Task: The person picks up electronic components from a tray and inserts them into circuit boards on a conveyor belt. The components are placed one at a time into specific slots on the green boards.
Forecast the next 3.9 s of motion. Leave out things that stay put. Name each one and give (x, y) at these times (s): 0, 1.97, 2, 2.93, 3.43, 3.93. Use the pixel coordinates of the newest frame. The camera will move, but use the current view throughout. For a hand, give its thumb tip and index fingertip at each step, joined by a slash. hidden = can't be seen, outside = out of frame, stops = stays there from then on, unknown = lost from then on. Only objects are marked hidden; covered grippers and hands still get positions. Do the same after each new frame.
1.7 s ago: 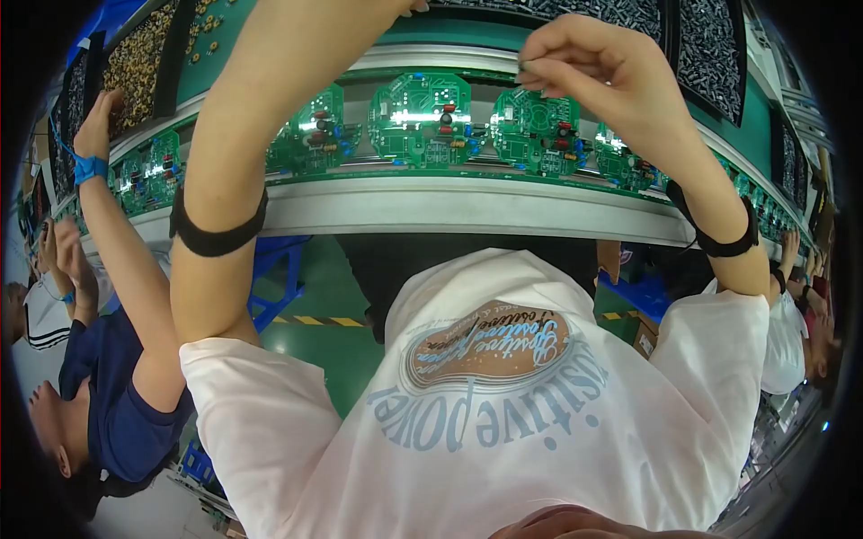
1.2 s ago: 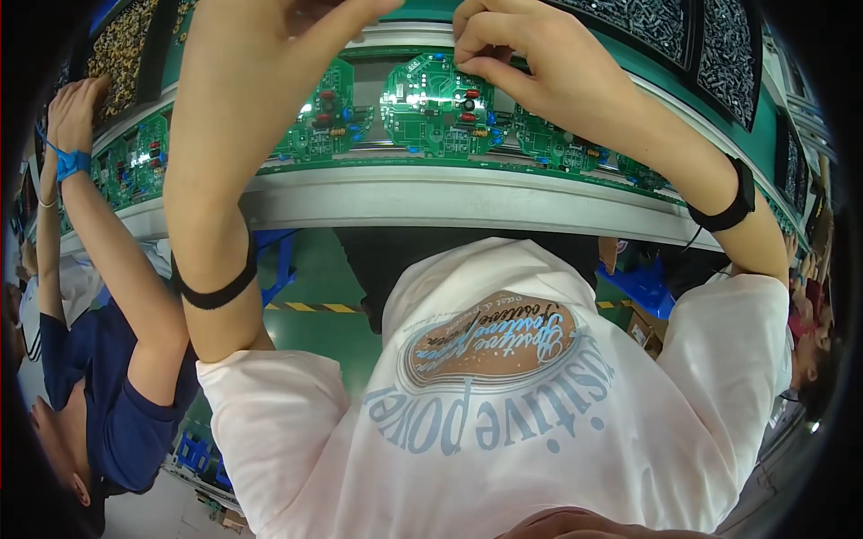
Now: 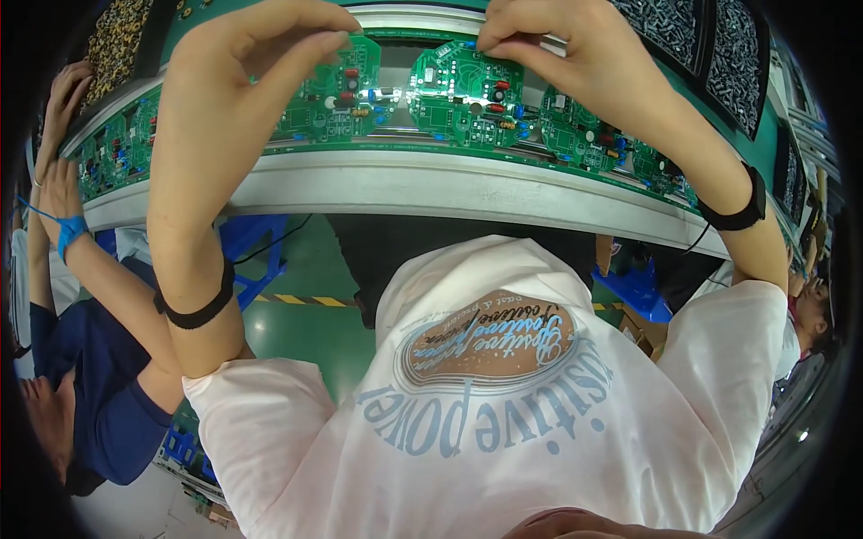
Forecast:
small black capacitor: hidden hidden hidden (634, 132) (564, 139) (535, 145)
left hand: (322, 40)/(338, 27) (331, 44)/(325, 37) (333, 43)/(326, 36) outside unknown
right hand: (498, 51)/(491, 41) (710, 73)/(698, 52) (710, 73)/(698, 52) (641, 145)/(620, 113) (587, 144)/(583, 129) (558, 149)/(556, 138)

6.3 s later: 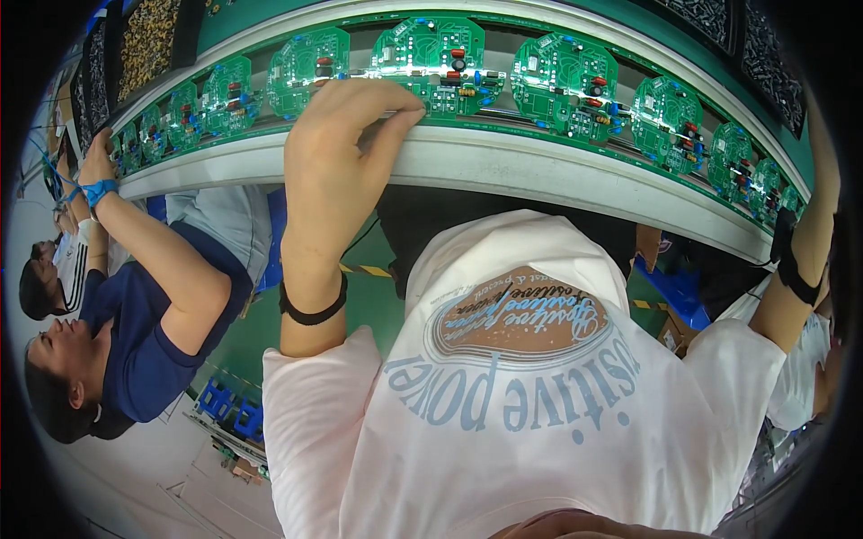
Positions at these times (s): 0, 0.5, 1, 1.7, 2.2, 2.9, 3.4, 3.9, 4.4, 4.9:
small black capacitor: (425, 112) (426, 111) hidden hidden (621, 114) (621, 114) (621, 114) (621, 114) (621, 114) hidden
small black capacitor: hidden (703, 123) (685, 173) (584, 185) (670, 136) (672, 93) (650, 101) stops
small black capacitor: hidden hidden hidden hidden (505, 134) (519, 130) (511, 126) (503, 122) (495, 118) (506, 125)
left hand: (409, 113)/(409, 105) (412, 119)/(414, 111) (420, 133)/(432, 120) (559, 210)/(582, 132) (500, 143)/(520, 117) (503, 136)/(514, 127) (496, 137)/(506, 125) (495, 136)/(504, 125) (480, 129)/(483, 103) (492, 136)/(498, 104)

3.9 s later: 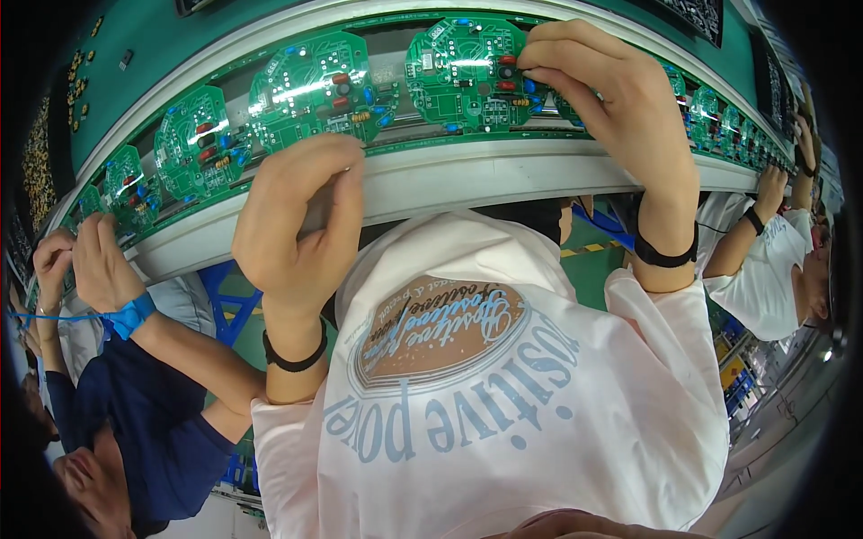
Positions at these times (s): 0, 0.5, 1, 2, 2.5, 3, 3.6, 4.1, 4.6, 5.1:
small black capacitor: (348, 144) (340, 143) (347, 149) (330, 70) (319, 84) (336, 79) (339, 88) hidden hidden hidden
left hand: (349, 159)/(347, 149) (330, 158)/(320, 134) (335, 166)/(334, 130) (292, 69)/(307, 53) (288, 100)/(308, 73) (305, 90)/(323, 68) (339, 87)/(356, 65) (317, 121)/(335, 87) unknown
right hand: (541, 75)/(530, 57) (542, 75)/(527, 55) (537, 71)/(525, 52) (592, 55)/(590, 40) (582, 84)/(581, 65) (593, 84)/(594, 58) (587, 89)/(586, 67) (588, 91)/(590, 71) (580, 72)/(583, 56) (567, 23)/outside

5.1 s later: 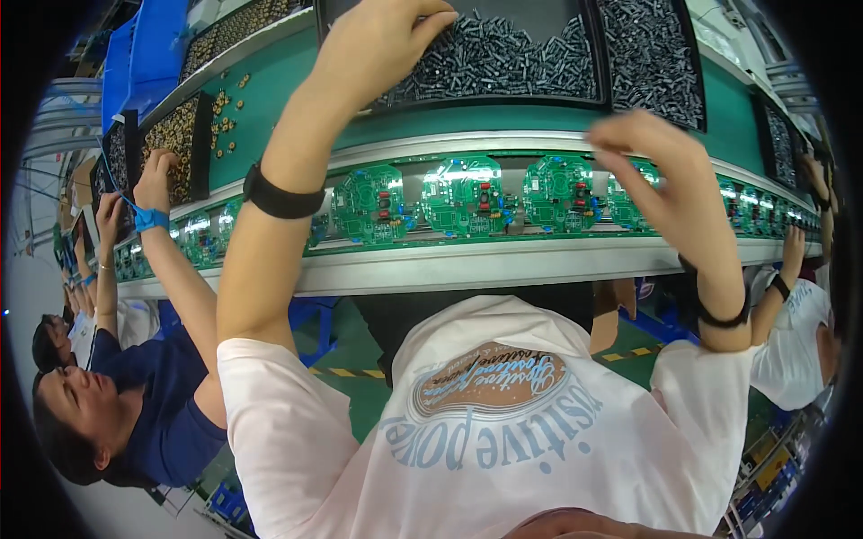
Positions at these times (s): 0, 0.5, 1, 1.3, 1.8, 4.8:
small black capacitor: hidden hidden (498, 107) (477, 126) (433, 162) hidden
small black capacitor: hidden hidden (379, 170) (374, 198) (349, 196) (344, 181)
left hand: (442, 19)/(440, 12) (405, 45)/(410, 42) (371, 178)/(374, 163) (363, 205)/(365, 191) (340, 209)/(343, 188) (335, 186)/(334, 176)
right hand: (605, 151)/(594, 132) (516, 26)/(516, 18) (514, 103)/(502, 105) (492, 125)/(473, 119) (440, 155)/(424, 143) (645, 161)/(632, 142)

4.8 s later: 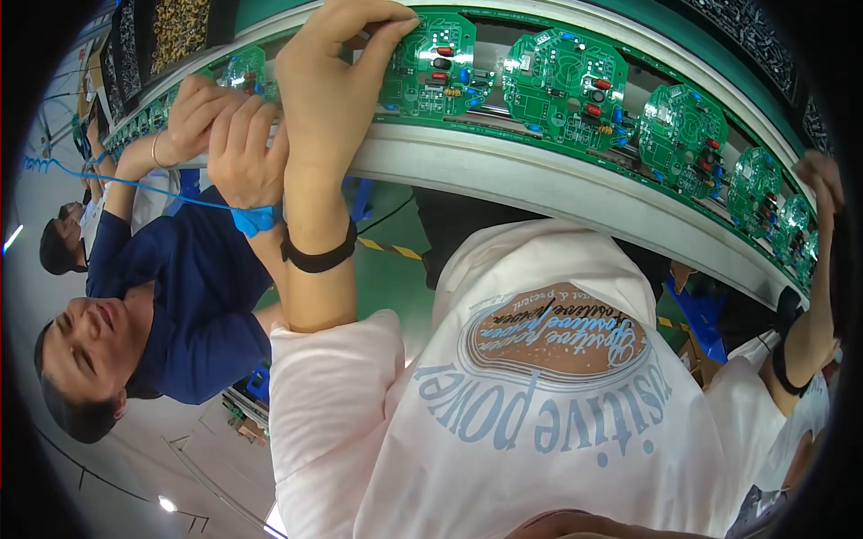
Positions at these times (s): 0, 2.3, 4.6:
left hand: (401, 25)/(402, 12) outside (466, 106)/(468, 95)
right hand: (813, 188)/(813, 161) (605, 133)/(601, 117) unknown

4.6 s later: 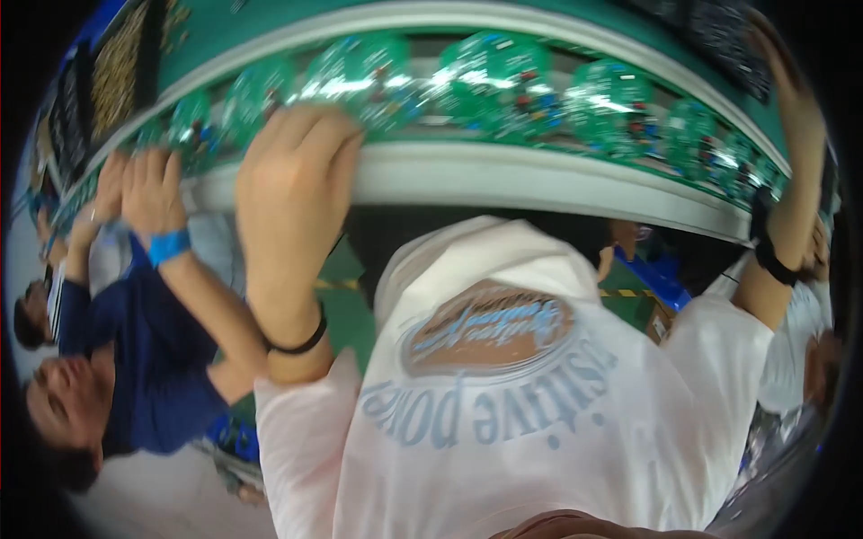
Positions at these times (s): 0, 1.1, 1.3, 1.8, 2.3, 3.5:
small black capacitor: hidden (610, 93) (608, 92) (558, 86) (576, 101) (591, 105)
small black capacitor: hidden (456, 141) (468, 135) (460, 133) (458, 150) (423, 121)
left hand: (347, 143)/(345, 133) (447, 146)/(444, 132) (453, 141)/(454, 128) (451, 143)/(450, 127) (444, 159)/(444, 137) (400, 129)/(409, 97)
right hand: (743, 29)/(730, 5) (622, 95)/(605, 77) (620, 97)/(599, 81) (565, 82)/(563, 68) (591, 109)/(587, 90) (610, 120)/(614, 106)

